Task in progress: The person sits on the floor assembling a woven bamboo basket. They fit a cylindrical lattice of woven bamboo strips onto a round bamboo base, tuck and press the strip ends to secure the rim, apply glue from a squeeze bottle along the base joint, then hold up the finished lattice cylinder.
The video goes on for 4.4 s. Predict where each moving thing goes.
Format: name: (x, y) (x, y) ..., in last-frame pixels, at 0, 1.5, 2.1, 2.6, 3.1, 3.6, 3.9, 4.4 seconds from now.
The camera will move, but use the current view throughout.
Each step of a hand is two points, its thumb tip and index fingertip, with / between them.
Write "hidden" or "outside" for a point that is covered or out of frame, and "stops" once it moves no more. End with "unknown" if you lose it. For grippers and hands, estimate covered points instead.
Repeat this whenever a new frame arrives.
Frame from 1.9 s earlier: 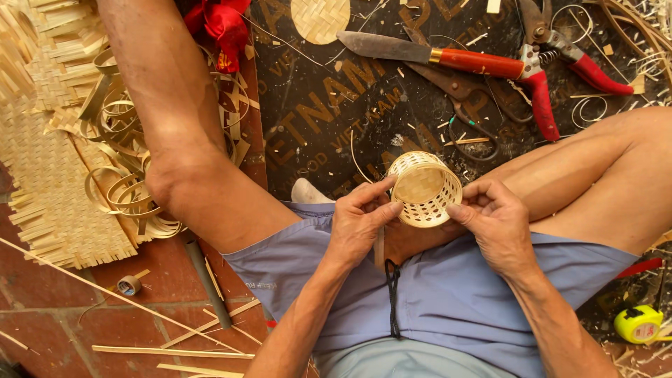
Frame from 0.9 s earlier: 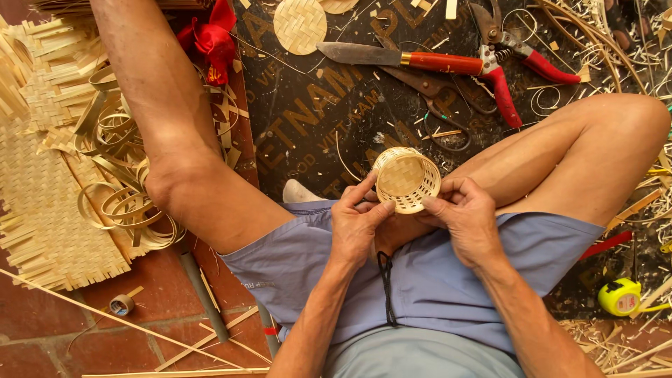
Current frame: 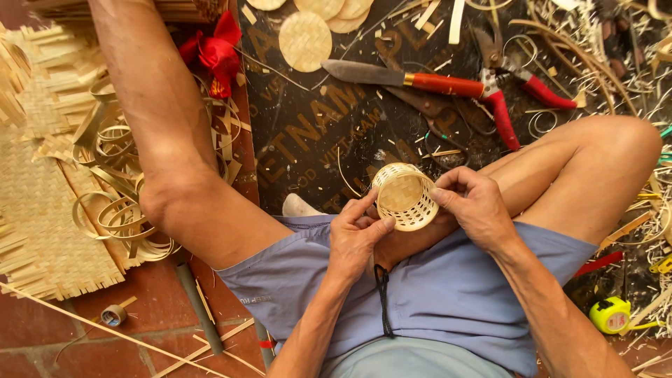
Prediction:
small woven bamboo lattice basket: (405, 196) (400, 194) (403, 205) (402, 204) (400, 205) (409, 208) (418, 219) (425, 214)
left hand: (393, 219)/(379, 187) (384, 161)/(391, 157) (392, 207)/(405, 182) (393, 195)/(397, 183) (398, 191)/(398, 184) (402, 258)/(382, 172) (410, 283)/(411, 183) (426, 270)/(413, 173)
right hand: (434, 192)/(435, 188) (418, 159)/(423, 152) (413, 193)/(420, 192) (428, 203)/(427, 202) (422, 205)/(425, 204) (468, 204)/(454, 198) (477, 202)/(461, 202) (477, 190)/(463, 187)

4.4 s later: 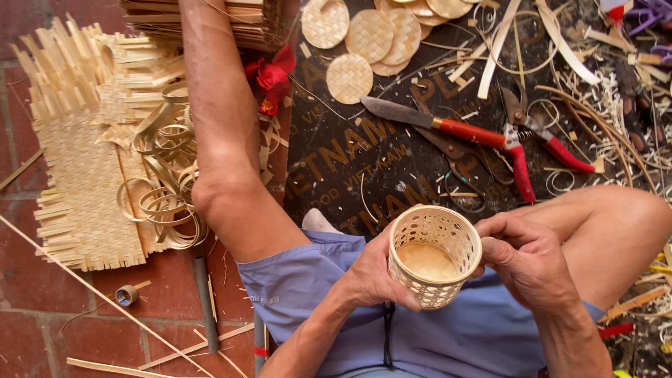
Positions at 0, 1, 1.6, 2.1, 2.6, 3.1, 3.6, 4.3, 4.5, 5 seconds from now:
small woven bamboo lattice basket: (434, 255) (410, 212) (429, 260) (426, 265) (427, 269) (393, 259) (378, 250) (380, 252) (376, 253) (384, 247)
glue squeeze bottle with red cap: (614, 6) outside (486, 235) (457, 240) (452, 246) (531, 240) (528, 249) (524, 252) (538, 277) (541, 315)
left hand: (427, 308)/(427, 215) (415, 262)/(378, 176) (429, 316)/(392, 216) (428, 325)/(392, 222) (428, 327)/(394, 224) (415, 295)/(337, 220) (409, 272)/(306, 236) (416, 283)/(314, 246) (402, 266)/(319, 243) (412, 262)/(307, 238)
right hand: (486, 242)/(473, 236) outside (515, 245)/(529, 204) (487, 257)/(504, 212) (476, 259)/(500, 222) (554, 253)/(577, 218) (534, 259)/(567, 237) (531, 261)/(565, 238) (558, 284)/(577, 256) (571, 286)/(525, 288)

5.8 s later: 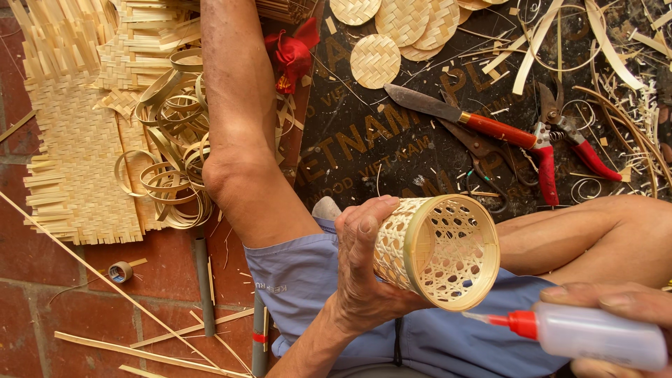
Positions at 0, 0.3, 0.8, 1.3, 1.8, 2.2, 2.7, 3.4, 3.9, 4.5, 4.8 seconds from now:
small woven bamboo lattice basket: (438, 251) (441, 252) (440, 249) (437, 247) (451, 289) (456, 294) (452, 299) (451, 318) (449, 316) (450, 295) (444, 298)
glue squeeze bottle with red cap: (591, 335) (596, 336) (591, 328) (577, 317) (613, 282) (605, 278) (623, 303) (460, 295) (455, 291) (473, 292) (452, 310)
left hand: (459, 298)/(376, 214) (463, 300)/(389, 207) (465, 316)/(371, 213) (459, 322)/(369, 215) (466, 327)/(415, 234) (465, 334)/(424, 236) (457, 325)/(418, 235) outside/(400, 242) outside/(401, 240) (455, 337)/(410, 263) (450, 326)/(375, 260)
right hand: (598, 292)/(542, 293) (606, 293)/(550, 294) (609, 331)/(607, 282) (583, 318)/(610, 278) (603, 306)/(643, 279) (593, 291)/(641, 268) (581, 309)/(615, 268) (507, 350)/(476, 289) (499, 344)/(466, 277) (507, 323)/(490, 277) (492, 346)/(460, 298)

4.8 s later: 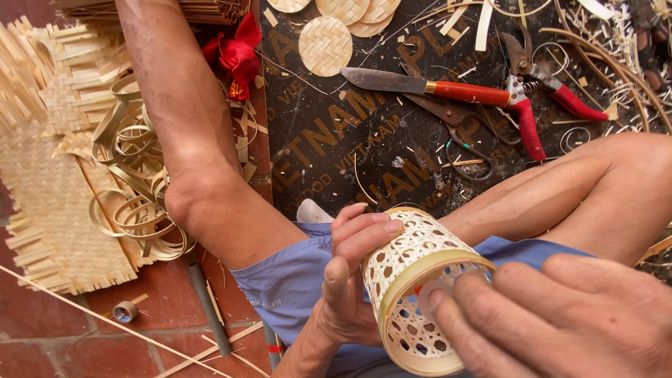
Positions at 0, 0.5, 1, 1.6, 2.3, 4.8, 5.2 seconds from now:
small woven bamboo lattice basket: (425, 286) (428, 291) (376, 161) (403, 157) (379, 167) hidden hidden
glue squeeze bottle with red cap: (433, 298) (423, 307) (547, 237) (481, 236) (534, 197) outside outside
left hand: (443, 309)/(334, 266) (449, 317)/(340, 265) (318, 183)/(392, 140) (324, 183)/(435, 140) (321, 194)/(395, 141) outside outside
right hand: (481, 330)/(437, 286) (474, 334)/(441, 295) (526, 263)/(562, 204) (471, 258)/(482, 206) (521, 225)/(565, 166) outside outside

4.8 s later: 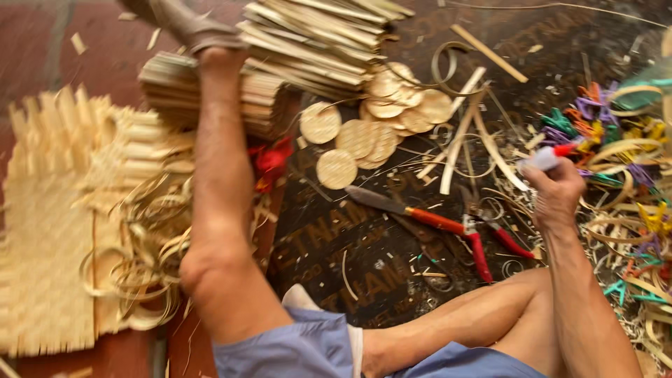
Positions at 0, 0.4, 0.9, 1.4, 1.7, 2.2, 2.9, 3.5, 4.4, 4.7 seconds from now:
glue squeeze bottle with red cap: (546, 159) (503, 142) (506, 140) (520, 131) (516, 143) stops
thin curved bamboo strip: hidden hidden (328, 234) (392, 258) (371, 266) (311, 240) hidden hidden hidden hidden
left hand: outside outside (185, 57)/(176, 64) outside (351, 285)/(352, 273) (292, 240)/(293, 228) (269, 188)/(281, 159) (193, 228)/(194, 215) unknown
right hand: (526, 156)/(536, 148) (489, 129)/(508, 122) (493, 131)/(507, 123) (504, 110)/(525, 103) (523, 169)/(544, 160) (497, 245)/(500, 236) (465, 218)/(472, 211) (476, 259)/(480, 248) outside outside

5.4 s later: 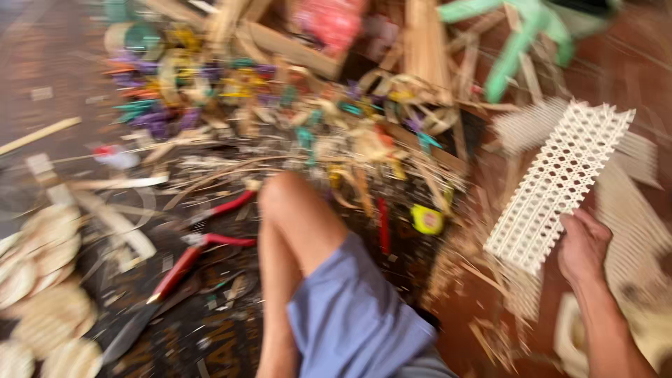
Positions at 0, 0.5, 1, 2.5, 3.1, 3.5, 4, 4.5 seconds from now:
dark metal scissors: (189, 289) (189, 289) (189, 289) (212, 293) (213, 287) (211, 288) (189, 262) (192, 192)
flat woven bamboo lattice strip: (559, 187) (290, 292) outside outside outside outside outside outside
left hand: (214, 342)/(202, 325) (198, 316)/(179, 298) (173, 352)/(178, 332) (118, 359)/(113, 345) (143, 359)/(136, 346) (145, 362)/(139, 349) outside outside
right hand: (558, 217)/(553, 214) (303, 263)/(291, 277) (229, 246)/(208, 232) (225, 324)/(199, 308) (224, 320)/(198, 309) (221, 318)/(199, 313) (215, 265)/(177, 257) (215, 205)/(193, 192)

